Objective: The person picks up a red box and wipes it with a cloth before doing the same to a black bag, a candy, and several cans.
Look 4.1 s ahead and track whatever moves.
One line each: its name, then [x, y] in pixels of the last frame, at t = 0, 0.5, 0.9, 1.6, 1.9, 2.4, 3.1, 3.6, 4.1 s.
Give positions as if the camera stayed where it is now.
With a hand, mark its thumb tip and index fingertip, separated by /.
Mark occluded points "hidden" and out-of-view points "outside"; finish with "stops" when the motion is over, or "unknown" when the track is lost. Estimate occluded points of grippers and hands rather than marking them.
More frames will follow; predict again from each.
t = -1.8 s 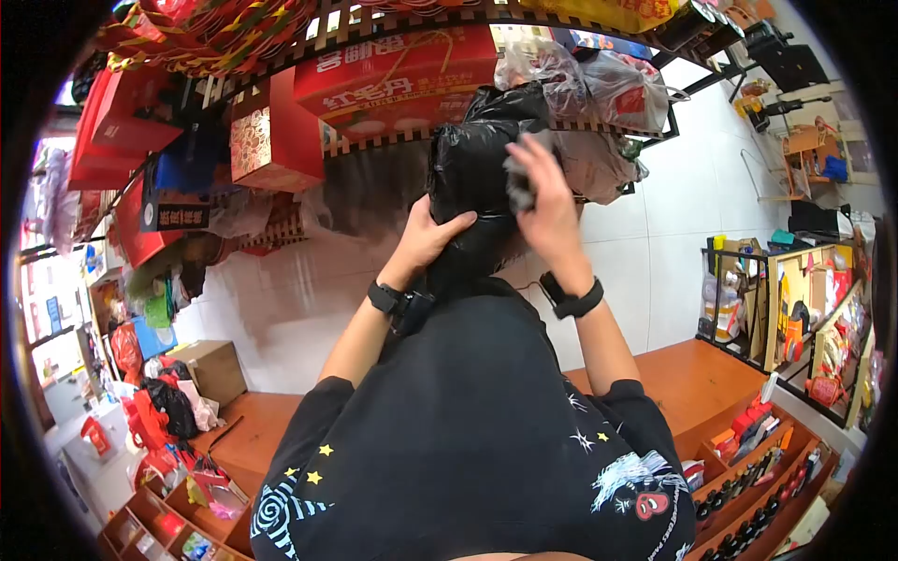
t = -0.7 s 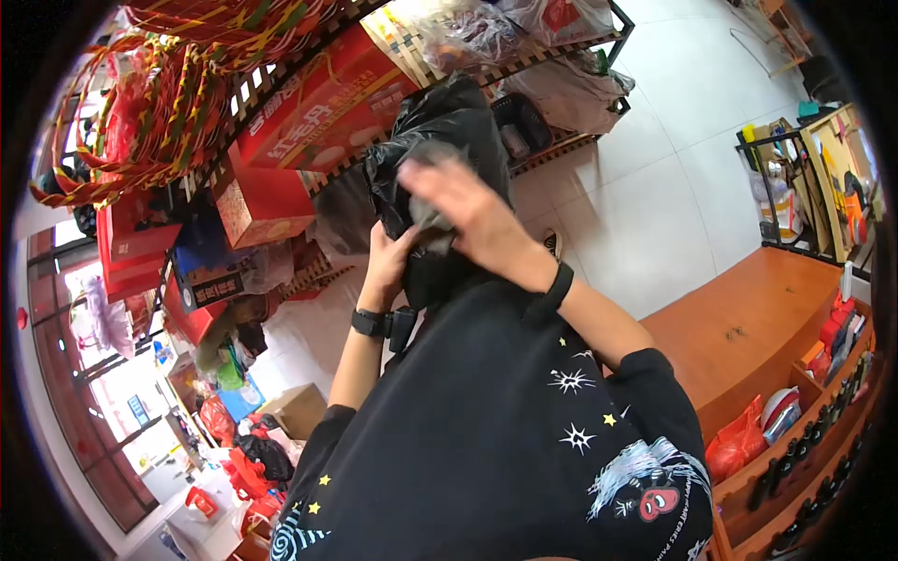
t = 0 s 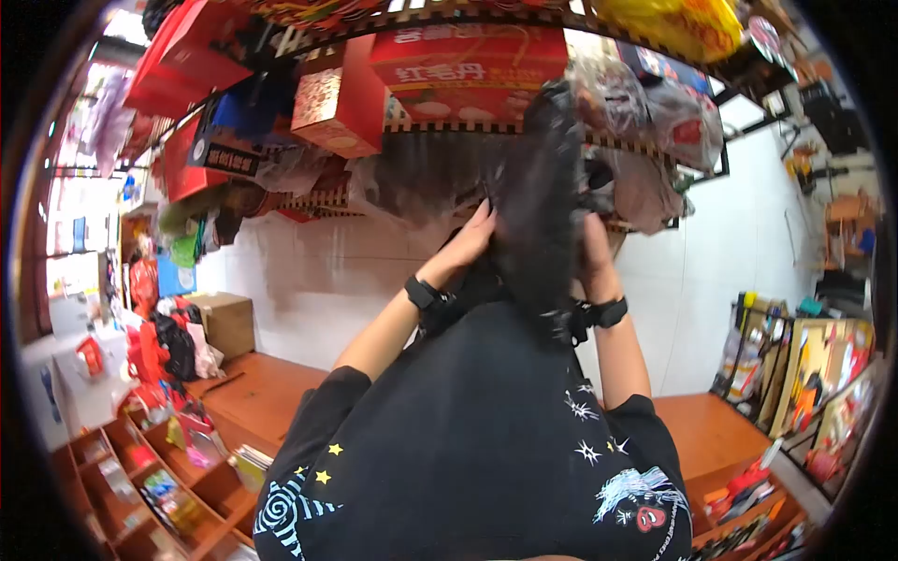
black plastic parcel with white label: [540, 208] [491, 214] [471, 199] [507, 191] [465, 151] [458, 154] [489, 153] [500, 171] [484, 171]
gray cloth: [592, 189] [561, 166] [529, 213] [581, 174] [552, 199] [548, 173] [554, 139] [564, 160] [600, 207]
left hand: [493, 205]/[498, 195] [460, 188]/[491, 181] [452, 193]/[477, 180] [498, 238]/[464, 182] [452, 190]/[427, 149] [450, 190]/[417, 144] [482, 196]/[456, 145] [487, 209]/[461, 156] [464, 209]/[439, 156]
right hand: [573, 199]/[554, 189] [525, 157]/[518, 132] [509, 205]/[504, 181] [560, 171]/[548, 168] [540, 199]/[534, 193] [534, 178]/[530, 167] [547, 171]/[547, 120] [560, 161]/[568, 134] [607, 155]/[603, 183]

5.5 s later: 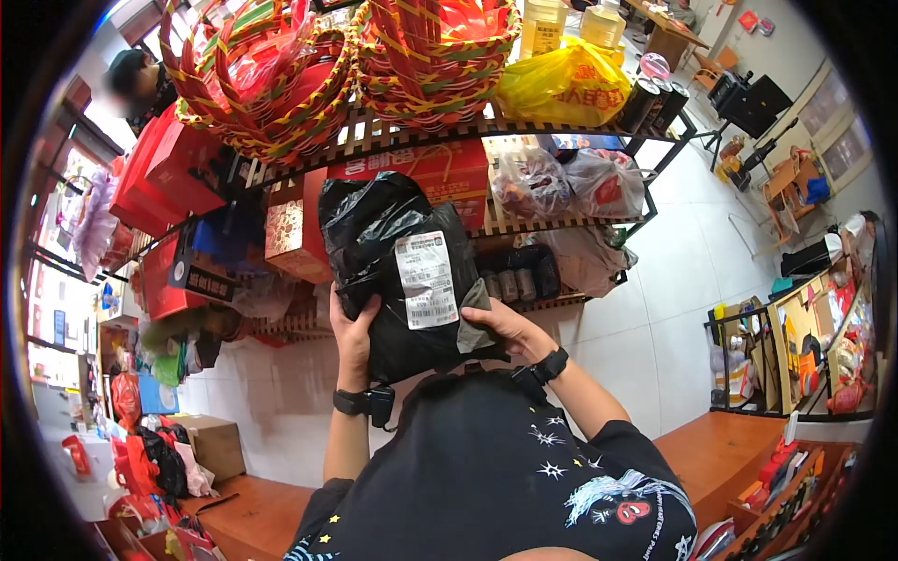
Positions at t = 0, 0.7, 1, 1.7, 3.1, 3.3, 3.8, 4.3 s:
black plastic parcel with white label: [400, 273] [400, 264] [402, 254] [437, 274] [549, 248] [587, 253] [641, 274] [636, 246]
gray cloth: [476, 317] [508, 280] [484, 280] [442, 383] [522, 331] [540, 319] [626, 323] [639, 292]
left hand: [379, 297]/[358, 272] [345, 253]/[339, 242] [342, 271]/[333, 259] [400, 296]/[397, 250] [514, 290]/[526, 247] [547, 290]/[575, 254] [545, 184]/[548, 169] [509, 178]/[499, 184]
right hand: [461, 309]/[448, 303] [498, 264]/[493, 261] [492, 259]/[469, 267] [483, 279]/[464, 277] [547, 282]/[546, 280] [564, 278]/[576, 273] [657, 279]/[650, 282] [651, 249]/[646, 253]

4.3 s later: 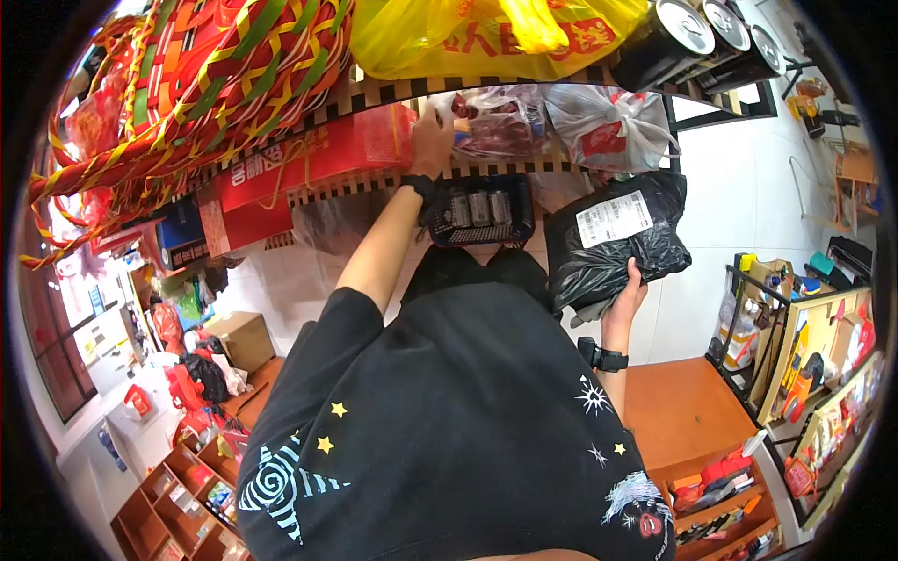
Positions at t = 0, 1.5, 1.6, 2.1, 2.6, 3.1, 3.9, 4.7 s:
black plastic parcel with white label: [617, 241] [562, 248] [563, 246] [563, 246] [551, 271] [554, 278] [567, 264] [591, 275]
gray cloth: [592, 310] [554, 317] [554, 318] [552, 317] [549, 318] [551, 320] [559, 328] [579, 346]
yellow wrapped candy: hidden [468, 110] [472, 113] [515, 195] [493, 265] [501, 276] [467, 118] hidden
left hand: [448, 113]/[438, 119] [452, 107]/[452, 104] [456, 112]/[458, 108] [501, 193]/[506, 153] [491, 290]/[456, 214] [497, 303]/[471, 232] [466, 134]/[438, 114] [515, 127]/[517, 119]
right hand: [633, 259]/[632, 250] [587, 261]/[585, 254] [586, 260]/[583, 253] [579, 259]/[579, 249] [572, 263]/[573, 255] [572, 265]/[572, 258] [580, 272]/[582, 263] [609, 288]/[610, 278]

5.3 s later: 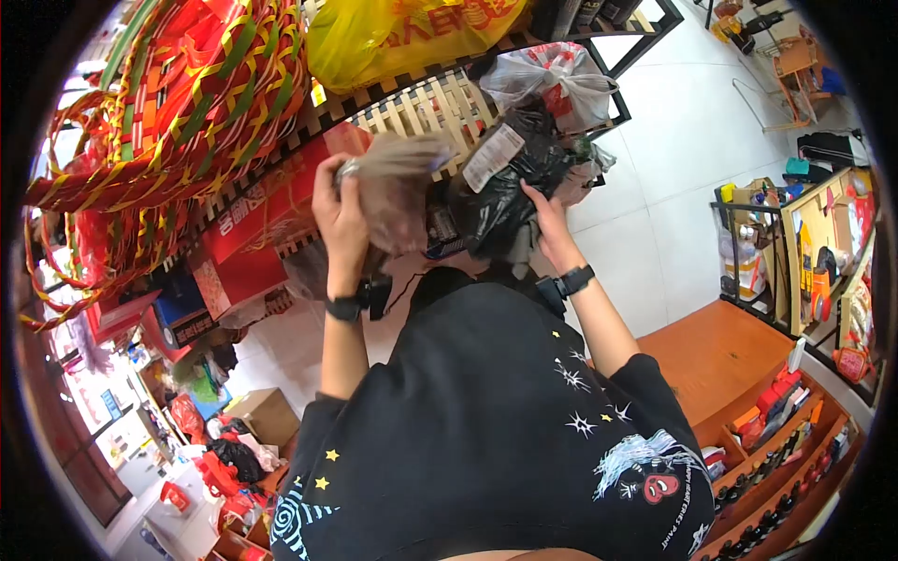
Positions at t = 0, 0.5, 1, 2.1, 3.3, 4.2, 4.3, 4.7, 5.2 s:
black plastic parcel with white label: [508, 180] [438, 124] [460, 154] [460, 154] [460, 154] [460, 154] [460, 154] hidden hidden
gray cloth: [523, 247] [481, 230] [543, 259] [449, 218] [445, 215] [412, 210] [402, 205] [380, 189] [492, 86]
clear plastic bag of candies: [397, 189] [382, 215] [436, 121] [429, 124] stops
left hand: [351, 172]/[351, 158] [349, 213]/[351, 200] [402, 118]/[402, 102] [423, 197]/[387, 162] [441, 236]/[433, 204] [411, 232]/[400, 194] [408, 228]/[393, 185] [391, 200]/[396, 183] [535, 97]/[509, 52]
right hand: [527, 184]/[520, 179] [472, 189]/[468, 190] [556, 217]/[548, 216] [418, 183]/[420, 171] outside outside outside outside [664, 8]/outside

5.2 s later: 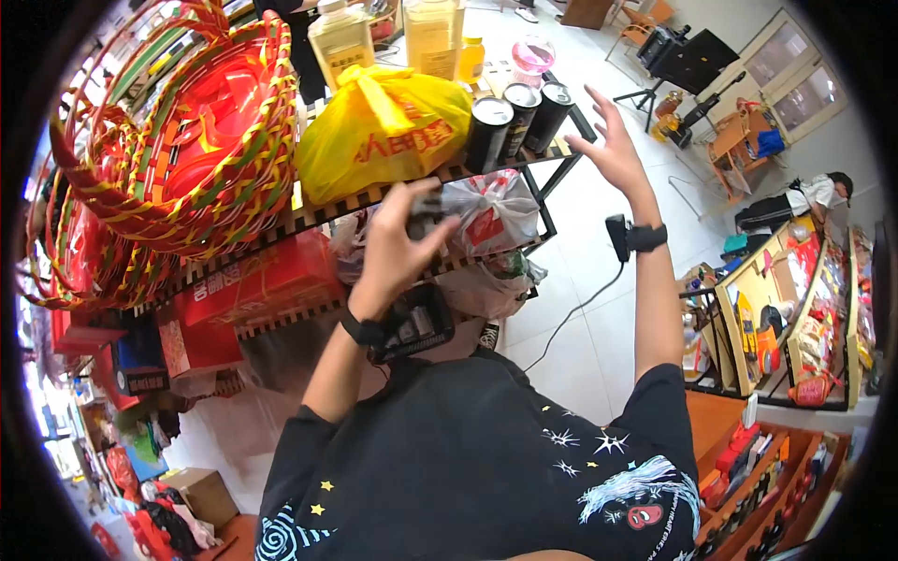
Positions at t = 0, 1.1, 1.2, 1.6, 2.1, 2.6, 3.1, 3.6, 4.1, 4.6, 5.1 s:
gray cloth: [425, 215] [421, 81] [414, 66] [418, 82] [554, 98] [622, 118] [603, 175] [570, 182] [515, 217] [472, 275] [397, 243]
black drink can: [547, 118] [570, 119] [571, 119] [578, 118] [575, 124] [602, 179] [603, 218] [570, 220] [531, 219] [431, 268] [374, 302]
left hand: [455, 223]/[439, 188] [529, 107]/[513, 66] [516, 109]/[517, 66] [526, 114]/[525, 68] [579, 74]/[559, 60] [623, 122]/[618, 108] [617, 173]/[606, 172] [581, 178]/[571, 177] [526, 233]/[505, 205] [455, 280]/[442, 247] [391, 298]/[383, 290]
right hand: [570, 135]/[589, 88] [570, 124]/[568, 90] [571, 125]/[567, 89] [577, 111]/[583, 73] [574, 121]/[577, 114] [638, 155]/[600, 141] [643, 178]/[608, 173] [608, 183]/[573, 175] [556, 175]/[513, 183] [459, 238]/[440, 220] [445, 221]/[435, 210]

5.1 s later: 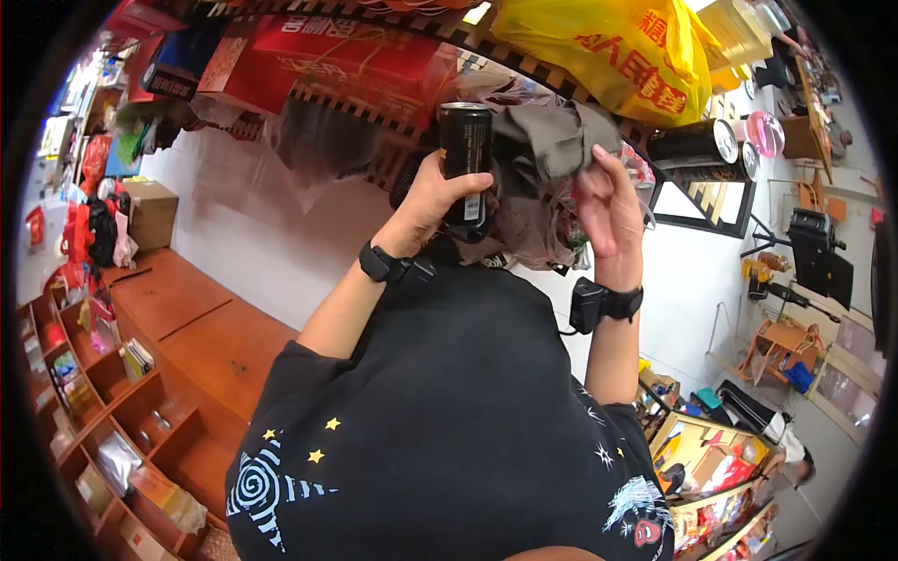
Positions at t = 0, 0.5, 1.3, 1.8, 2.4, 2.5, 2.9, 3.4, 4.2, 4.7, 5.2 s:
gray cloth: [547, 140] [550, 114] [644, 211] [583, 232] [578, 205] [586, 208] [596, 224] [564, 182] [529, 192] [583, 178] [553, 232]
black drink can: [466, 165] [477, 153] [475, 157] [560, 161] [531, 158] [541, 171] [547, 184] [683, 180] [591, 166] [564, 136] [532, 167]
left hand: [493, 181]/[487, 164] [512, 162]/[495, 134] [513, 188]/[494, 142] [583, 216]/[572, 153] [552, 195]/[533, 145] [555, 211]/[540, 149] [551, 226]/[557, 157] [540, 213]/[553, 189] [499, 126]/[556, 172] [601, 163]/[584, 110] [534, 115]/[557, 119]
right hand: [608, 171]/[608, 152] [519, 150]/[542, 107] [627, 213]/[623, 201] [592, 191]/[598, 164] [606, 190]/[608, 206] [628, 169]/[610, 187] [613, 217]/[599, 177] [651, 181]/[669, 144] [543, 207]/[571, 158] [533, 197]/[567, 150] [553, 224]/[552, 205]

